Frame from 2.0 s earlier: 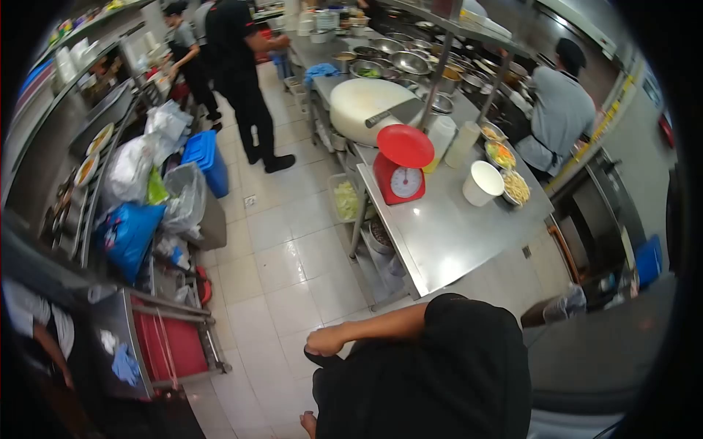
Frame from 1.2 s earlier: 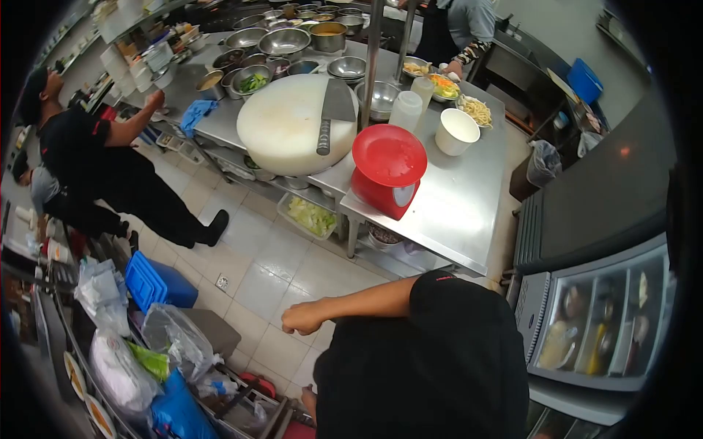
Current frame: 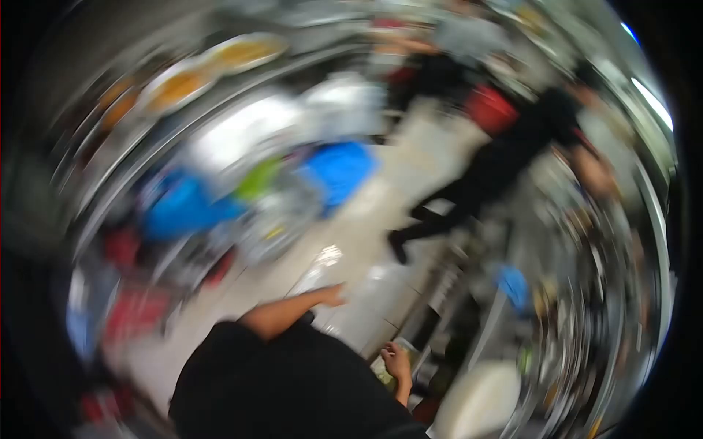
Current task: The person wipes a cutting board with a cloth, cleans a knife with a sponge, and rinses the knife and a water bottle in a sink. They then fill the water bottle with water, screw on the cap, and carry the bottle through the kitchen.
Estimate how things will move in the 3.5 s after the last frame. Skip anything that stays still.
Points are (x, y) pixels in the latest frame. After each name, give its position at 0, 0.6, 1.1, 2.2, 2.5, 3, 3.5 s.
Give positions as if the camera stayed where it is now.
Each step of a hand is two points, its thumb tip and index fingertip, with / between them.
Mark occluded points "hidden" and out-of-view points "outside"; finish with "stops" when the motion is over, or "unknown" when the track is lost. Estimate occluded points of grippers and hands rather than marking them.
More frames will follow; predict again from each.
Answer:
light blue cloth: (77, 327) (77, 327) (81, 345) (505, 395) hidden (612, 393) (607, 403)
crumpled white tissue: (77, 291) (77, 291) (77, 291) (322, 320) (354, 353) (383, 353) (438, 333)
left hand: (348, 300)/(345, 281) (92, 317)/(79, 316) (79, 316)/(73, 312) (308, 329)/(316, 328) (344, 358)/(344, 360) (376, 347)/(377, 352) (426, 320)/(420, 326)
right hand: (382, 349)/(386, 341) (351, 325)/(353, 323) (207, 329)/(208, 324) (515, 413)/(511, 407) unknown

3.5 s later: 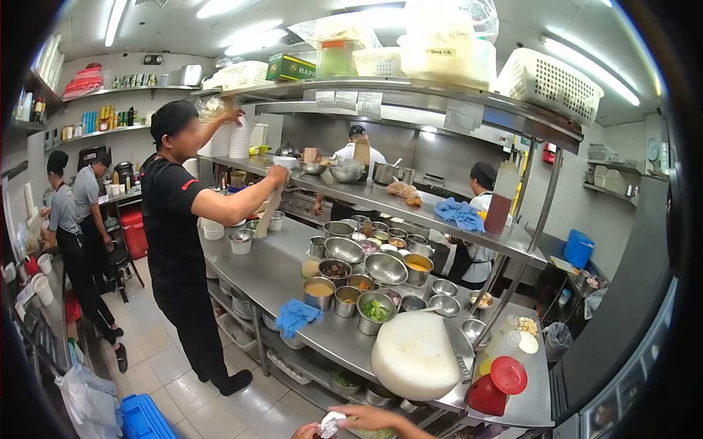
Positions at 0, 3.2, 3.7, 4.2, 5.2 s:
crumpled white tissue: (331, 423) hidden hidden hidden outside
paper order tickets: (461, 116) hidden hidden hidden outside

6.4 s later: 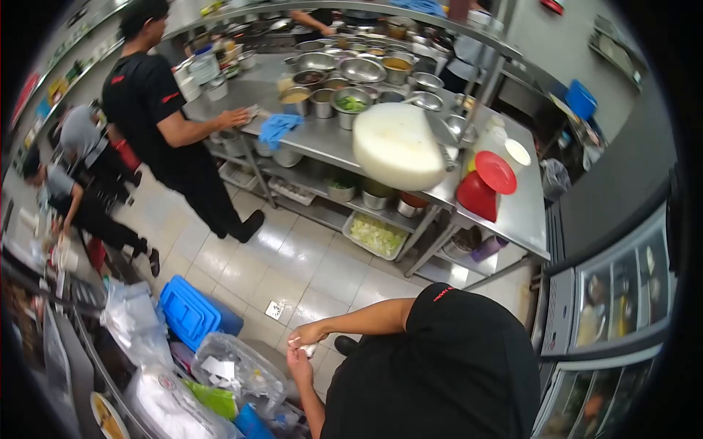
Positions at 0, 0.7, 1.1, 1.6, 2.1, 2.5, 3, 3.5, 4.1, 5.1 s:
crumpled white tissue: (305, 348) (343, 247) (280, 351) (295, 321) (303, 303) (307, 291) (312, 277) (309, 241) (300, 230) (397, 250)
small steel bowl: (426, 81) (426, 81) (426, 81) (426, 81) (426, 81) (426, 81) (426, 86) (429, 79) (426, 99) (426, 99)
left hand: (301, 346)/(298, 341) (346, 296)/(338, 287) (300, 279)/(301, 276) (273, 265)/(293, 257) (307, 295)/(314, 306) (310, 303)/(311, 304) (316, 274)/(309, 274) (317, 239)/(309, 237) (306, 229)/(301, 225) (289, 132)/(284, 123)
right hand: (288, 345)/(291, 348) (342, 245)/(343, 249) (287, 341)/(281, 344) (282, 271)/(283, 268) (349, 131)/(350, 136) (415, 84)/(417, 85) (422, 89)/(423, 87) (418, 77)/(419, 78) (438, 100)/(450, 100) (396, 251)/(402, 246)

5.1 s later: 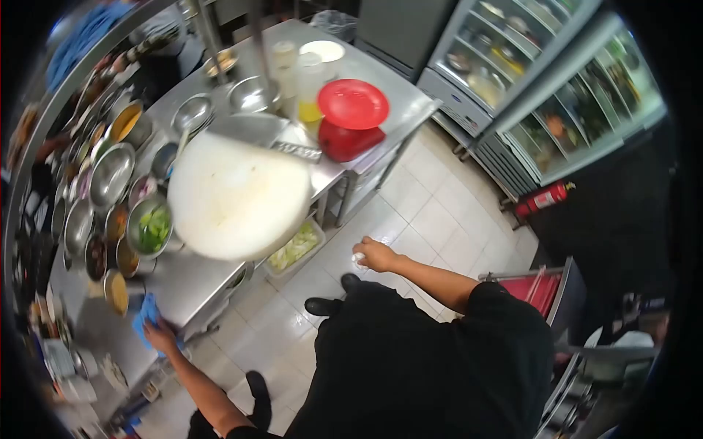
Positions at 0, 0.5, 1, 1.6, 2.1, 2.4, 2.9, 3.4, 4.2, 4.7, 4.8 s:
crumpled white tissue: (359, 258) (449, 261) (485, 345) hidden hidden hidden hidden hidden hidden hidden hidden
bright blue cloth: (148, 319) (374, 274) (472, 285) (491, 285) (365, 266) (260, 262) (204, 275) (223, 287) (275, 226) (214, 247) (225, 250)
steel cleaver: (261, 134) (261, 134) (261, 134) (261, 134) (261, 134) (261, 134) (254, 128) (242, 129) (274, 213) (271, 205) (237, 192)
left hand: (158, 314)/(144, 314) (350, 281)/(348, 283) (463, 266)/(456, 266) (489, 265)/(479, 275) (343, 292)/(341, 249) (276, 276)/(266, 260) (200, 289)/(190, 270) (218, 288)/(190, 266) (288, 208)/(241, 180) (184, 235)/(192, 199) (200, 237)/(214, 192)
right hand: (361, 260)/(356, 250) (453, 260)/(452, 264) (486, 349)/(489, 349) (473, 313)/(473, 302) (356, 284)/(347, 275) (270, 244)/(251, 238) (264, 165)/(260, 154) (280, 151)/(276, 146) (329, 246)/(324, 240) (330, 228)/(322, 237) (292, 211)/(292, 228)

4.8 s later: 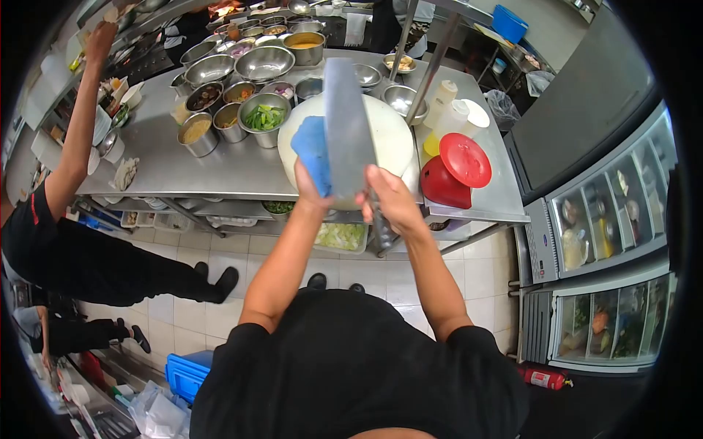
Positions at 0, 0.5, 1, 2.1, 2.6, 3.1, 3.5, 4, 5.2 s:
bright blue cloth: (313, 151) (296, 135) (339, 81) (359, 136) (301, 130) (405, 184) (302, 136) (365, 147) (280, 154)
steel cleaver: (349, 134) (337, 183) (477, 204) (434, 141) (351, 113) (359, 116) stops
left hand: (303, 135)/(336, 121) (287, 122)/(319, 110) (338, 74)/(336, 60) (351, 137)/(353, 128) (297, 132)/(293, 119) (393, 187)/(400, 169) (303, 141)/(308, 120) (365, 151)/(370, 138) (275, 150)/(273, 137)
right hand: (373, 169)/(362, 183) (367, 200)/(373, 222) (481, 235)/(473, 252) (453, 181)/(451, 173) (378, 123)/(374, 114) (429, 194)/(409, 181) (409, 208)/(402, 208) (427, 312)/(421, 312) (405, 338)/(397, 344)

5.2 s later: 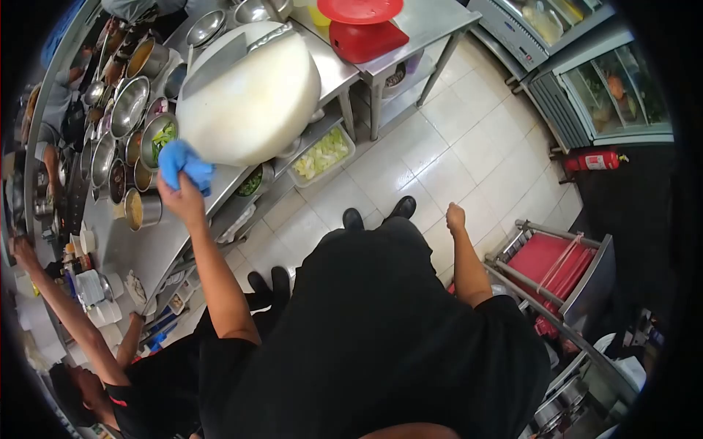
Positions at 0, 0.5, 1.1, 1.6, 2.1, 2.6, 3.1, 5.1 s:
bright blue cloth: (185, 167) (220, 180) (220, 180) (220, 180) (220, 180) hidden hidden hidden
purple water bottle: hidden hidden (428, 54) (428, 54) (447, 47) (466, 40) (484, 35) hidden
left hand: (180, 167)/(170, 160) (384, 183)/(376, 171) (460, 202)/(463, 186) (427, 66)/(419, 67) (416, 62)/(404, 58) (436, 61)/(420, 63) (486, 41)/(470, 42) unknown
right hand: (450, 200)/(446, 211) (486, 218)/(481, 220) (495, 287)/(488, 290) (492, 263)/(489, 272) (560, 157)/(562, 153) (554, 86)/(554, 86) (492, 10)/(495, 10) unknown

